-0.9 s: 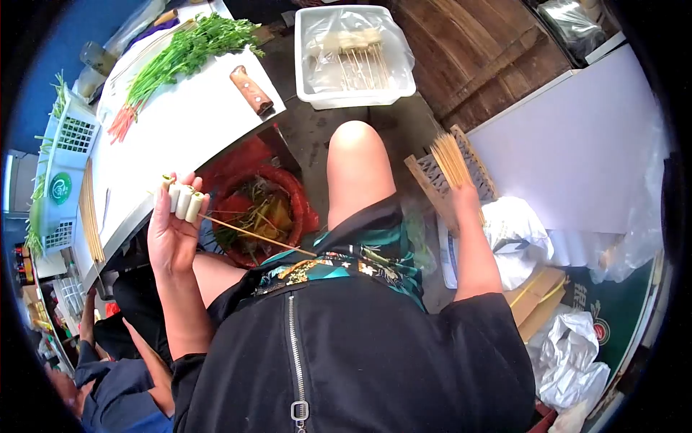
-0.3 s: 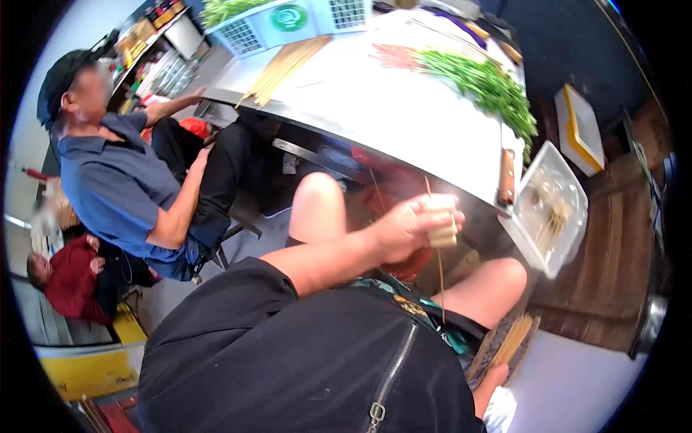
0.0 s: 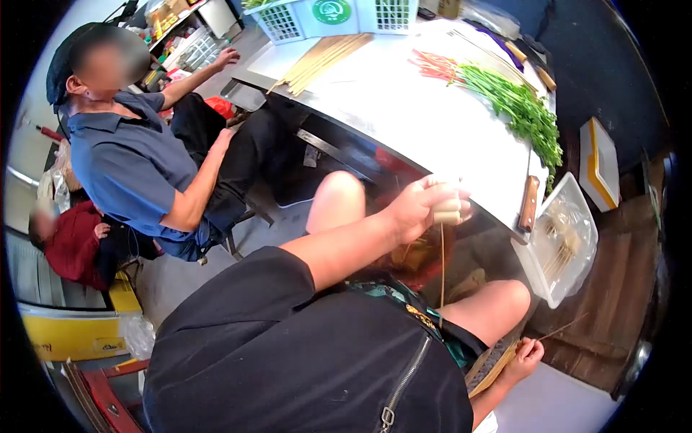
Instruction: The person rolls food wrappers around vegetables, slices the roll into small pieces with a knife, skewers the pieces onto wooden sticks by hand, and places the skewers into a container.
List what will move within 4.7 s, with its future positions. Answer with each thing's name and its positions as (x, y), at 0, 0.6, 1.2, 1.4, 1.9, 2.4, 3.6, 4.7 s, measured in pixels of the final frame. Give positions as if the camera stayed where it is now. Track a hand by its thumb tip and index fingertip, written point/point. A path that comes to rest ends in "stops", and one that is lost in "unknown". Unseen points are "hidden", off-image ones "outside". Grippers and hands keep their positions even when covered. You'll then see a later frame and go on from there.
wooden skewer with rolled wrapper pieces: (446, 213) (434, 205) (427, 168) (422, 160) (431, 159) (448, 171) (475, 219) (567, 263)
single thin wooden skewer: (556, 331) (470, 231) (457, 226) (454, 217) (449, 216) (458, 223) (482, 245) (561, 277)
left hand: (453, 185)/(460, 180) (446, 176)/(447, 173) (436, 151)/(441, 147) (427, 146)/(433, 138) (434, 144)/(440, 134) (457, 169)/(457, 143) (483, 181)/(501, 182) (487, 174)/(495, 162)
right hand: (528, 345)/(529, 344) (468, 272)/(470, 255) (455, 262)/(457, 241) (458, 269)/(459, 252) (458, 268)/(460, 250) (463, 277)/(468, 258) (476, 283)/(482, 264) (556, 293)/(554, 287)

